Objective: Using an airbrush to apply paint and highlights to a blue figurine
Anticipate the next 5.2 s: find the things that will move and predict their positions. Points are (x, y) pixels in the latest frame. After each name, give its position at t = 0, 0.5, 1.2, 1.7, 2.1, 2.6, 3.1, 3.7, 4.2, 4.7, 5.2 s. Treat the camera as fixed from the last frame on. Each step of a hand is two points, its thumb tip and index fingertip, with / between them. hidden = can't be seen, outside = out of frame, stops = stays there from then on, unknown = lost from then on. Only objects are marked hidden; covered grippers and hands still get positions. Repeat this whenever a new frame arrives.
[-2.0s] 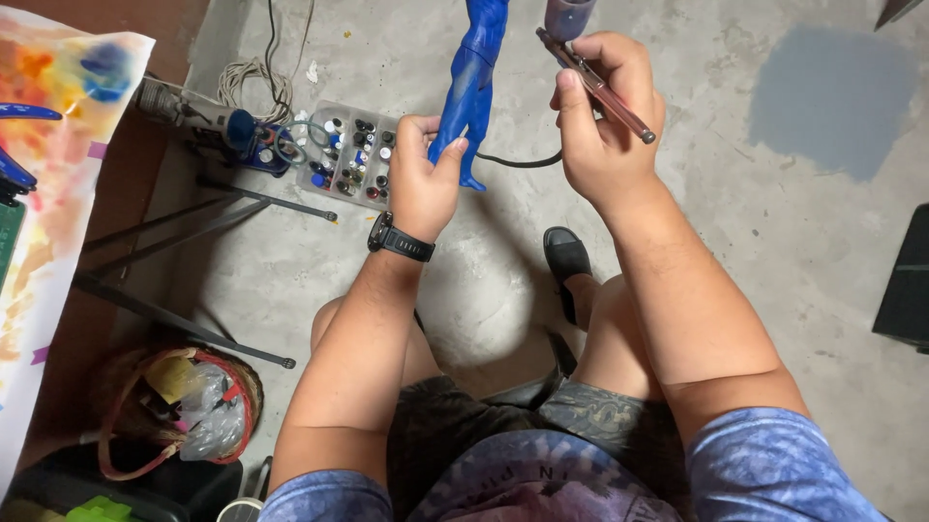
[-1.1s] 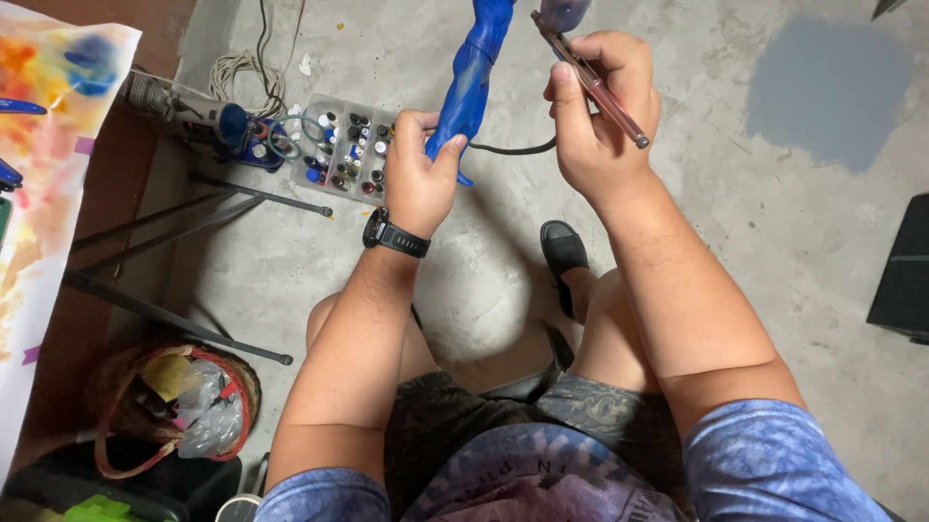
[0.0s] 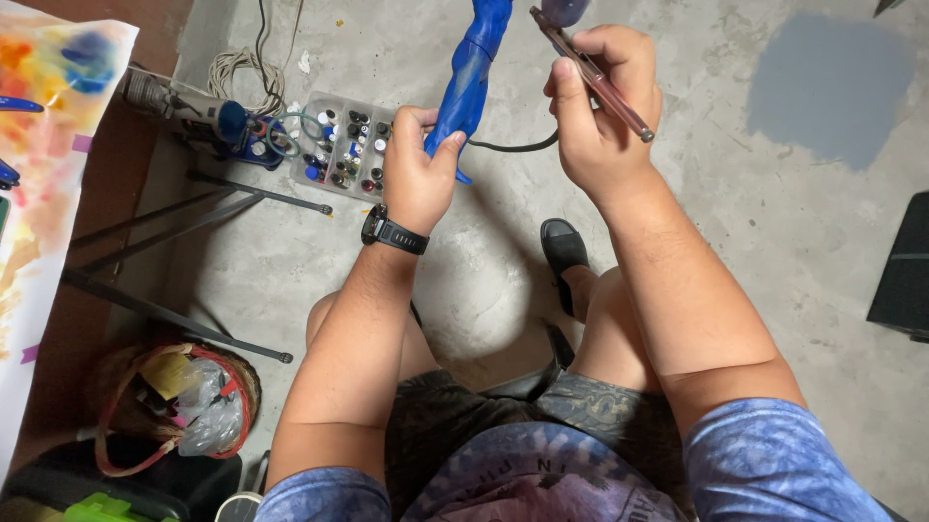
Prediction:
airbrush with paint cup: (585, 68) (594, 65) (583, 70) (580, 70) (581, 72) (583, 73) (577, 74) (576, 73) (570, 73) (562, 79) (562, 80)
right hand: (564, 64)/(582, 51) (574, 59)/(590, 38) (558, 63)/(571, 44) (556, 64)/(568, 45) (556, 66)/(569, 51) (559, 64)/(572, 53) (554, 66)/(565, 55) (551, 68)/(563, 54) (550, 74)/(556, 52) (540, 77)/(552, 62) (539, 80)/(549, 63)

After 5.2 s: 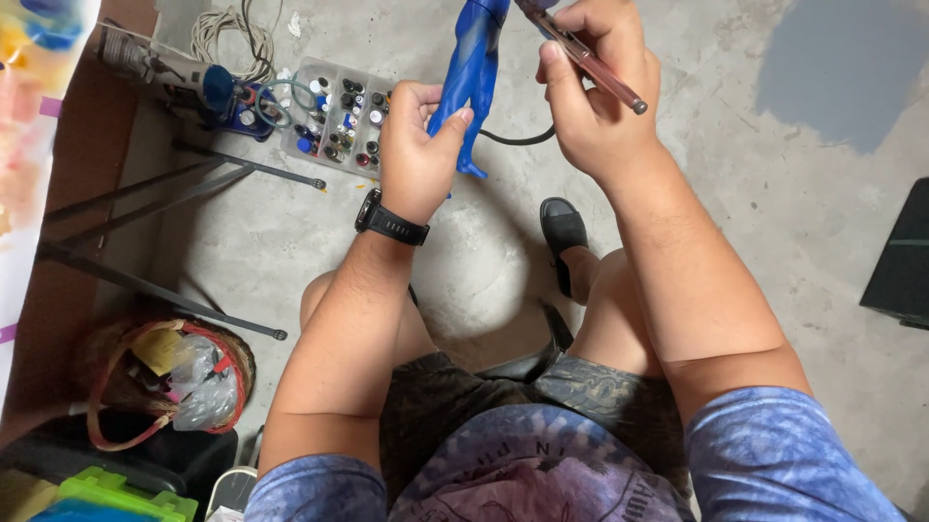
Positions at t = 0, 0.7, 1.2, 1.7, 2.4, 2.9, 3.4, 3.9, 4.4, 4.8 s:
airbrush with paint cup: (576, 49) (586, 50) (586, 52) (585, 54) (592, 58) (579, 64) (578, 61) (586, 59) (597, 55) (602, 54)
left hand: (463, 111)/(446, 96) (461, 108)/(447, 96) (461, 108)/(447, 98) (460, 107)/(446, 97) (445, 99)/(434, 85) stops
right hand: (552, 48)/(564, 29) (560, 41)/(576, 24) (560, 45)/(574, 28) (556, 46)/(573, 27) (564, 51)/(578, 24) (551, 57)/(561, 36) (551, 56)/(567, 39) (559, 51)/(574, 37) (568, 45)/(589, 27) (572, 43)/(591, 24)

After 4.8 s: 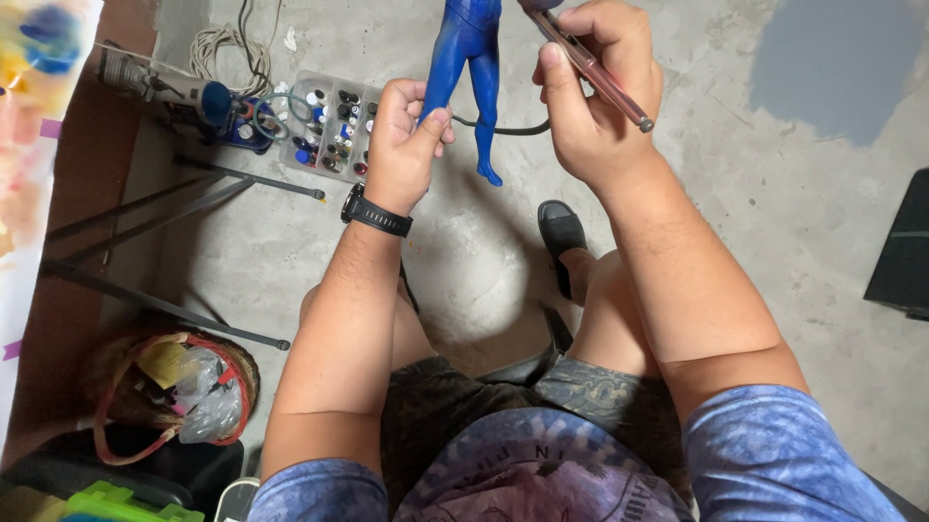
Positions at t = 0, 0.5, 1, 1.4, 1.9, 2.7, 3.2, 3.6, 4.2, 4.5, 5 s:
blue figurine: (470, 28) (469, 28) (472, 30) (474, 32) (477, 31) (481, 32) (484, 36) (488, 37) (466, 38) (448, 39) (453, 40)
airbrush with paint cup: (581, 58) (567, 59) (581, 59) (585, 59) (589, 53) (582, 49) (589, 49) (593, 49) (613, 40) stops
left hand: (441, 110)/(434, 95) (440, 109)/(433, 94) (443, 112)/(435, 98) (445, 111)/(436, 99) (444, 112)/(438, 98) (450, 115)/(437, 101) (451, 118)/(441, 103) (452, 119)/(443, 103) (435, 115)/(419, 92) (421, 110)/(406, 87) (425, 113)/(409, 90)
right hand: (551, 49)/(569, 30) (542, 55)/(557, 39) (551, 47)/(571, 34) (555, 47)/(578, 31) (564, 42)/(587, 12) (556, 41)/(574, 20) (566, 42)/(588, 25) (570, 44)/(593, 21) (588, 31)/(608, 6) (590, 35)/(607, 13) (590, 34)/(613, 16)

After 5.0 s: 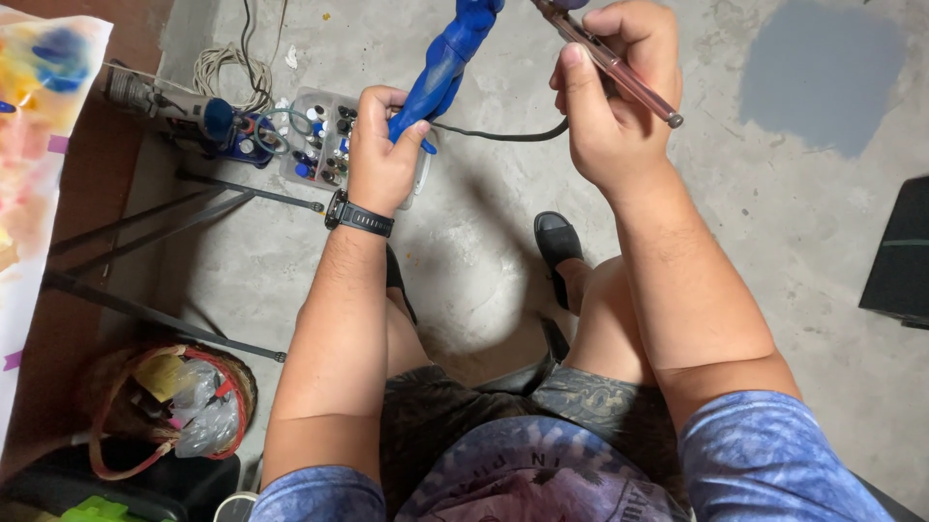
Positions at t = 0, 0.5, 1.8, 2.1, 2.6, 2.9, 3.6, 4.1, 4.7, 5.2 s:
blue figurine: (447, 57) (450, 63) (452, 66) (453, 66) (419, 44) (431, 57) (439, 68) (445, 71) (448, 73) (326, 2)
airbrush with paint cup: (602, 55) (602, 54) (582, 65) (592, 59) (599, 49) (591, 53) (590, 55) (596, 48) (595, 45) (619, 25)
left hand: (421, 125)/(406, 104) (414, 123)/(407, 100) (411, 125)/(409, 101) (414, 125)/(409, 101) (398, 108)/(405, 91) (410, 112)/(421, 104) (415, 115)/(426, 105) (418, 119)/(430, 107) (419, 120)/(432, 108) (346, 87)/(353, 81)
right hand: (575, 49)/(597, 33) (579, 47)/(595, 22) (554, 60)/(574, 42) (567, 53)/(585, 32) (575, 43)/(594, 17) (566, 49)/(582, 23) (565, 50)/(586, 31) (572, 44)/(592, 26) (569, 40)/(589, 22) (601, 23)/outside

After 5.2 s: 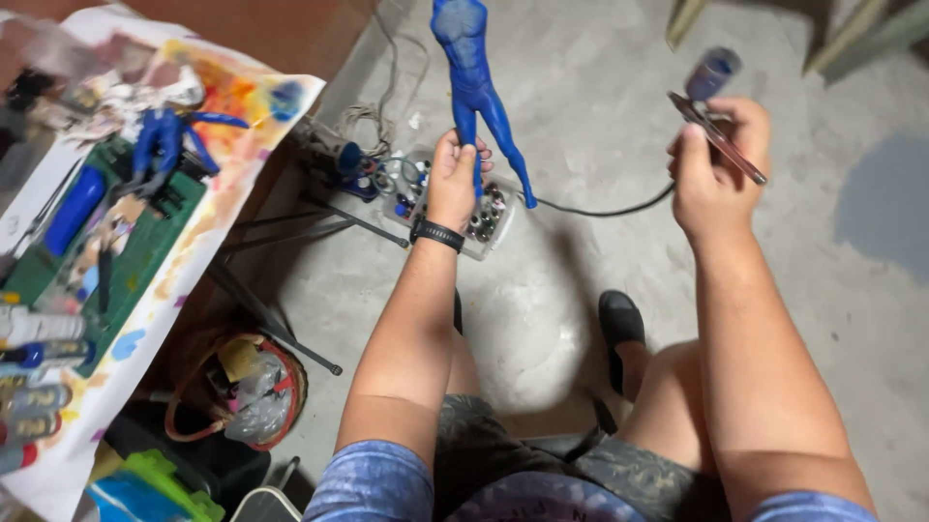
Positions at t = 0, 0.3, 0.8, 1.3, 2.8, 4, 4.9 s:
blue figurine: (472, 86) (439, 76) (420, 66) (404, 67) (113, 507) (116, 214) outside
airbrush with paint cup: (713, 132) (708, 132) (682, 141) (673, 149) (616, 281) (631, 283) (631, 289)
left hand: (469, 148)/(476, 144) (443, 139)/(444, 127) (432, 132)/(431, 118) (417, 140)/(417, 130) outside/(192, 507) (175, 282)/(189, 263) (32, 237)/(15, 232)
right hand: (697, 128)/(714, 109) (694, 129)/(709, 110) (668, 142)/(665, 118) (659, 144)/(646, 134) (601, 282)/(596, 268) (617, 284)/(609, 271) (616, 290)/(607, 276)

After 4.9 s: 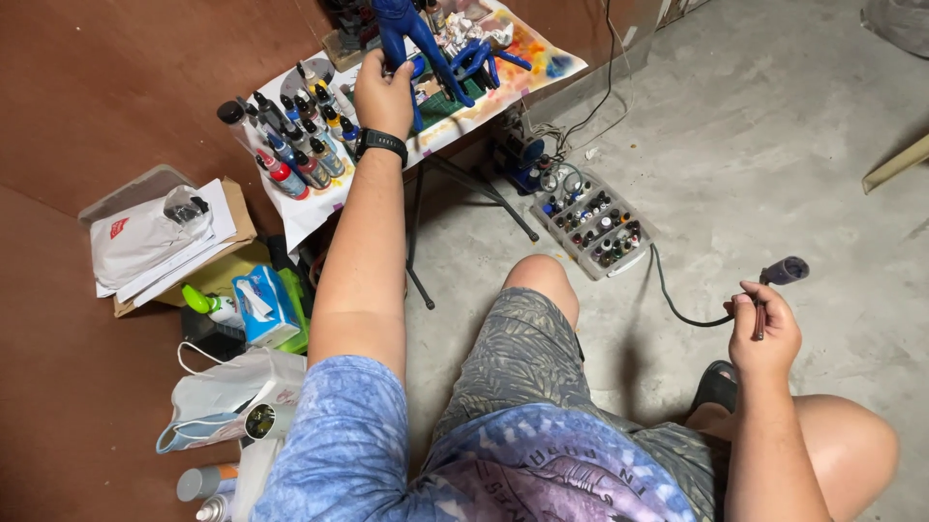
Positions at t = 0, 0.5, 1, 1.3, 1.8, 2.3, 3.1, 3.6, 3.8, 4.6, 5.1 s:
blue figurine: (398, 17) (402, 21) (419, 23) (513, 70) (688, 235) (754, 215) (764, 178) (767, 189) (764, 183) stops
airbrush with paint cup: (761, 302) (761, 303) (759, 302) (755, 301) (732, 299) (764, 269) (778, 220) (783, 229) (782, 223) stops
left hand: (406, 63)/(399, 58) (410, 66)/(406, 63) (425, 65)/(419, 61) (511, 124)/(509, 111) (664, 273)/(660, 260) (716, 247)/(714, 230) (731, 207)/(730, 194) (731, 226)/(729, 207) (729, 223)/(727, 205) (737, 224)/(726, 208) (739, 224)/(727, 205)
right hand: (746, 297)/(742, 285) (745, 297)/(744, 285) (744, 297)/(741, 285) (737, 293)/(738, 283) (702, 291)/(715, 280) (733, 259)/(746, 247) (750, 212)/(756, 204) (756, 221)/(759, 212) (753, 216)/(756, 206) (757, 213)/(754, 203) (758, 210)/(752, 200)

